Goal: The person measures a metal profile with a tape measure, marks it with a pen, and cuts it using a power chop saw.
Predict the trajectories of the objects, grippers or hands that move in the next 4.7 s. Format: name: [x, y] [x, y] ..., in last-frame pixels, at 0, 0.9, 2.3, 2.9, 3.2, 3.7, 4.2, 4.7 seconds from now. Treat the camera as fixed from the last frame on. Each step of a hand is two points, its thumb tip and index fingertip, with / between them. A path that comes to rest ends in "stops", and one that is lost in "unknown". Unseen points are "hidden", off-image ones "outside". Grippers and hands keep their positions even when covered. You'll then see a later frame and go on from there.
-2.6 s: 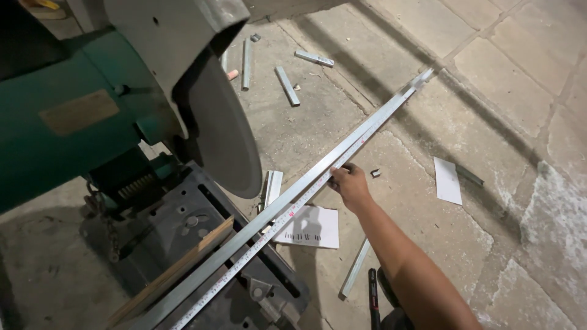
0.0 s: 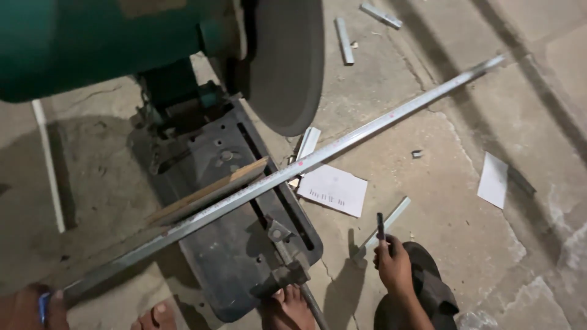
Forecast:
blue tape measure: [44, 306] [128, 258] outside outside outside outside outside outside
black marker pen: [381, 229] [344, 216] [334, 212] [368, 190] [353, 165] [336, 192] [290, 193] [282, 195]
black marker cap: [380, 218] [346, 205] [334, 199] [321, 267] stops
left hand: [52, 298]/[36, 301] [146, 311]/[141, 317] [143, 312]/[137, 312] [141, 314]/[136, 316] [145, 321]/[138, 328] [159, 322]/[148, 314] [156, 326]/[148, 310] [157, 328]/[147, 312]
right hand: [380, 242]/[377, 242] [346, 228]/[337, 233] [333, 226]/[331, 231] [347, 182]/[347, 177] [346, 158]/[347, 153] [321, 174]/[306, 172] [269, 201]/[271, 193] [264, 201]/[270, 194]

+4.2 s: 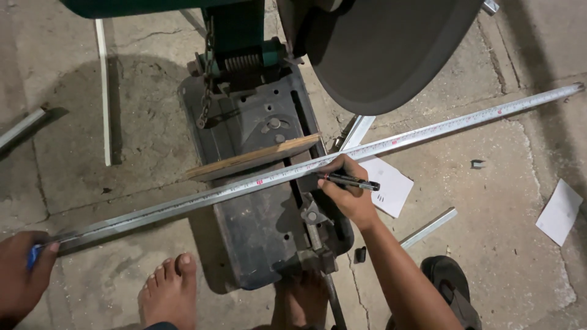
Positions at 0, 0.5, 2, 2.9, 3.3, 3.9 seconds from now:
blue tape measure: [35, 256] [30, 262] [27, 267] [102, 280] [93, 282] [79, 287]
black marker pen: [350, 182] [340, 181] [393, 174] [436, 193] [398, 200] [443, 172]
long silver metal profile: [261, 178] [261, 178] [259, 187] [249, 224] [248, 224] [244, 221]
left hand: [188, 273]/[183, 257] [189, 275]/[182, 259] [180, 271]/[173, 273] [115, 279]/[105, 268] [113, 274]/[98, 271] [90, 284]/[82, 277]
right hand: [321, 182]/[324, 174] [314, 181]/[322, 175] [373, 160]/[377, 160] [409, 194]/[413, 187] [373, 188]/[381, 185] [418, 163]/[422, 160]

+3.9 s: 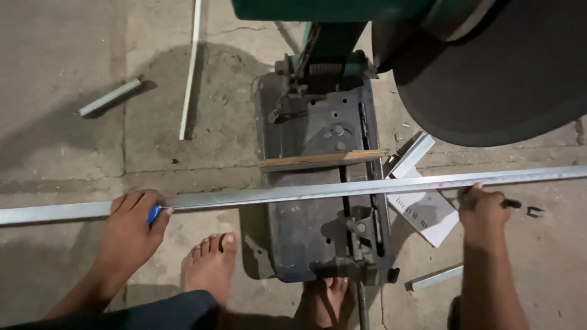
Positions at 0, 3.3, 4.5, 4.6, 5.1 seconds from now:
blue tape measure: [153, 215] [270, 193] [151, 201] stops
black marker pen: [507, 203] [517, 184] [458, 207] [457, 206] [465, 198]
long silver metal profile: [316, 191] [325, 181] stops
left hand: [168, 213]/[162, 205] [217, 246]/[210, 261] [163, 198]/[156, 189] [163, 199]/[155, 189] [162, 201]/[152, 193]
right hand: [481, 187]/[485, 186] [492, 167]/[514, 171] [448, 183]/[434, 178] [446, 181]/[433, 178] [449, 181]/[444, 180]

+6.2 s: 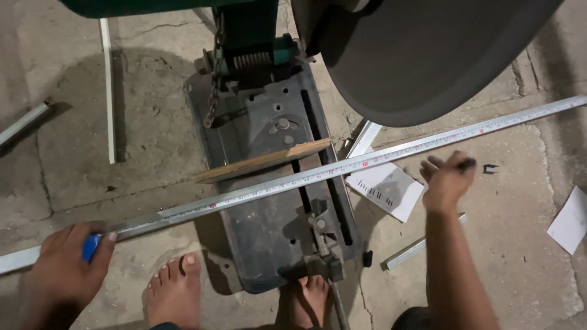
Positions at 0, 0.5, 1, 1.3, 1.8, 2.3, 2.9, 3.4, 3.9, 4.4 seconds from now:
blue tape measure: [92, 247] [95, 247] [112, 243] [114, 242] [115, 244] [117, 245] [120, 245] [116, 246] [114, 244] [111, 249]
black marker pen: [463, 165] [370, 178] [388, 175] [376, 181] [369, 182] [368, 185] [391, 204] [364, 219] [375, 210] [376, 207]
left hand: [110, 238]/[100, 229] [113, 238]/[104, 233] [129, 235]/[119, 227] [131, 231]/[121, 227] [133, 232]/[121, 231] [136, 234]/[124, 229] [137, 234]/[126, 227] [134, 232]/[123, 227] [132, 236]/[122, 231] [128, 242]/[117, 232]
right hand: [457, 152]/[449, 149] [374, 163]/[367, 158] [360, 172]/[364, 168] [344, 180]/[351, 174] [339, 184]/[347, 178] [340, 186]/[348, 182] [357, 198]/[363, 197] [354, 200]/[355, 192] [364, 193]/[373, 182] [364, 193]/[375, 179]

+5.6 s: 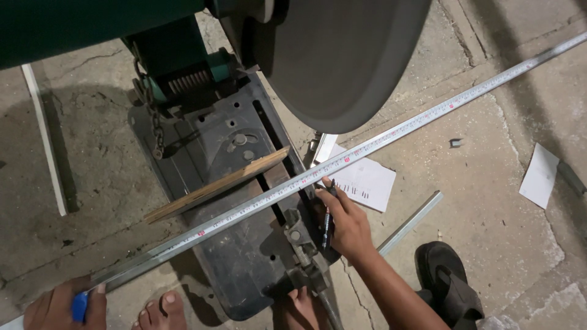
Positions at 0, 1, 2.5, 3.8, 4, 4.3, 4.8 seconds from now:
blue tape measure: [80, 306] [85, 300] [89, 299] [116, 281] [128, 277] [148, 258] [153, 237]
black marker pen: [328, 218] [331, 218] [327, 225] [431, 210] [432, 214] [442, 214] [456, 223]
left hand: [98, 295]/[85, 284] [102, 289]/[88, 279] [105, 286]/[94, 279] [132, 272]/[124, 262] [147, 273]/[134, 259] [158, 258]/[146, 236] [169, 223]/[156, 210]
right hand: [325, 212]/[321, 191] [325, 212]/[323, 192] [329, 220]/[318, 195] [423, 195]/[419, 190] [425, 198]/[420, 194] [436, 198]/[427, 192] [448, 208]/[440, 203]

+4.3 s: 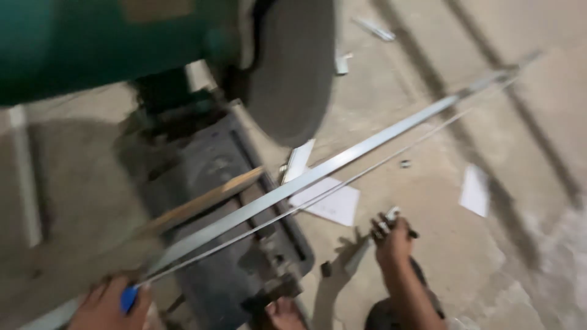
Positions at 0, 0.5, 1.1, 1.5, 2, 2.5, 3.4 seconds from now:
blue tape measure: [129, 298] [136, 274] [108, 302] [90, 328] outside outside outside
black marker pen: [409, 231] [422, 238] [435, 243] [391, 240] [338, 265] [362, 303] [391, 272]
black marker cap: [326, 270] [326, 270] [326, 270] [326, 270] [334, 267] [320, 317] [326, 280]
left hand: [141, 296]/[129, 274] [154, 258]/[141, 245] [123, 296]/[109, 276] [110, 327]/[75, 322] outside outside/[202, 293] [317, 266]/[323, 265]
right hand: [403, 217]/[395, 213] [413, 225]/[407, 221] [424, 231]/[417, 227] [387, 231]/[380, 228] [330, 261]/[336, 250] [322, 302]/[337, 281] [372, 269]/[360, 266]

